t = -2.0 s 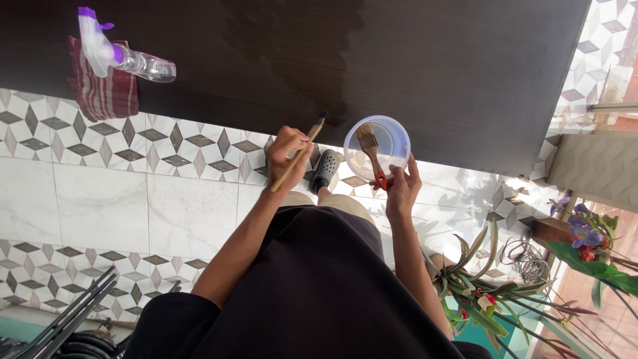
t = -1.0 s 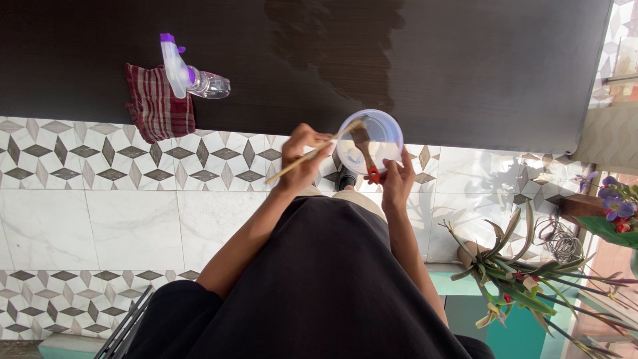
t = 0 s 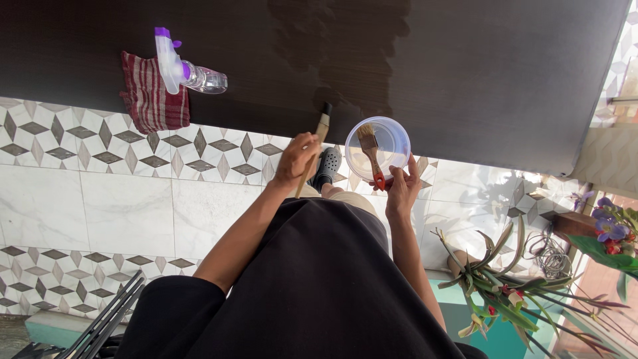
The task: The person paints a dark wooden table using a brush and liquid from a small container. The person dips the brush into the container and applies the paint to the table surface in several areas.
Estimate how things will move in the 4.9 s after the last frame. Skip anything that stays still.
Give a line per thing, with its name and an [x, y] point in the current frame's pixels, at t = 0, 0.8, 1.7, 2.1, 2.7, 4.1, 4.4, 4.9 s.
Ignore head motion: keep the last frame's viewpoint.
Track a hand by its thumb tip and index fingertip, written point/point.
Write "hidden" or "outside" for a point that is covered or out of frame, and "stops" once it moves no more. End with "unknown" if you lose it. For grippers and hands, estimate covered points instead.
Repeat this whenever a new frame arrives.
long wooden brush with black bristles: [314, 149] [306, 145] [283, 121] [296, 137] [307, 141] [310, 114] [317, 118] [308, 110]
round clear plastic container: [378, 149] [371, 139] [359, 137] [356, 138] [369, 130] [383, 109] stops
red-handled paintbrush: [373, 157] [368, 148] [354, 145] [351, 144] [363, 137] [379, 117] stops
left hand: [317, 149]/[318, 148] [314, 145]/[312, 143] [291, 119]/[288, 121] [310, 141]/[301, 141] [316, 143]/[316, 141] [319, 110]/[319, 113] [326, 113]/[326, 114] [317, 103]/[314, 109]
right hand: [393, 167]/[402, 147] [389, 155]/[397, 137] [374, 155]/[382, 138] [370, 157]/[380, 139] [385, 147]/[395, 129] [403, 127]/[409, 105] stops

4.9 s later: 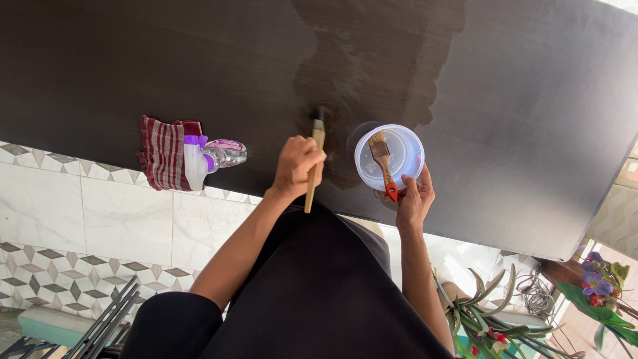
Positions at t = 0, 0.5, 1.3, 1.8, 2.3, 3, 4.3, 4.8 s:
long wooden brush with black bristles: [314, 160] [318, 139] [334, 140] [340, 129] [346, 127] [314, 94] [293, 85] [294, 140]
round clear plastic container: [389, 158] [393, 159] [392, 155] [402, 155] [393, 153] [380, 129] [377, 135] [385, 152]
red-handled paintbrush: [384, 165] [387, 166] [386, 162] [395, 163] [388, 160] [375, 138] [373, 144] [380, 160]
left hand: [323, 153]/[320, 160] [324, 135]/[323, 143] [341, 135]/[339, 143] [346, 123]/[346, 132] [354, 122]/[352, 130] [321, 89]/[320, 99] [300, 84]/[301, 93] [302, 135]/[300, 141]
right hand: [406, 178]/[415, 157] [408, 181]/[419, 161] [407, 175]/[418, 154] [418, 178]/[428, 159] [410, 175]/[419, 154] [396, 151]/[405, 130] [395, 155]/[405, 133] [403, 172]/[413, 149]

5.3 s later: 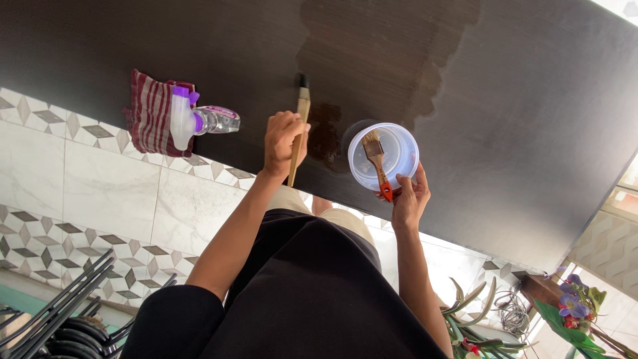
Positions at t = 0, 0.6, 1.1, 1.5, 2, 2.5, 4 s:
long wooden brush with black bristles: [298, 130] [275, 145] [265, 143] [241, 138] [238, 146] [240, 177] [445, 193]
round clear plastic container: [383, 157] [370, 165] [353, 178] [341, 181] [325, 186] [318, 177] [471, 202]
red-handled paintbrush: [378, 164] [365, 172] [348, 185] [336, 188] [318, 193] [314, 184] [462, 212]
left hand: [308, 126]/[303, 133] [288, 138]/[278, 149] [282, 139]/[273, 149] [260, 135]/[254, 143] [259, 141]/[251, 148] [271, 164]/[259, 169] [422, 214]/[422, 186]
right hand: [399, 177]/[409, 155] [388, 183]/[398, 163] [371, 200]/[383, 179] [361, 203]/[370, 184] [346, 206]/[358, 187] [339, 195]/[353, 177] [470, 218]/[470, 204]

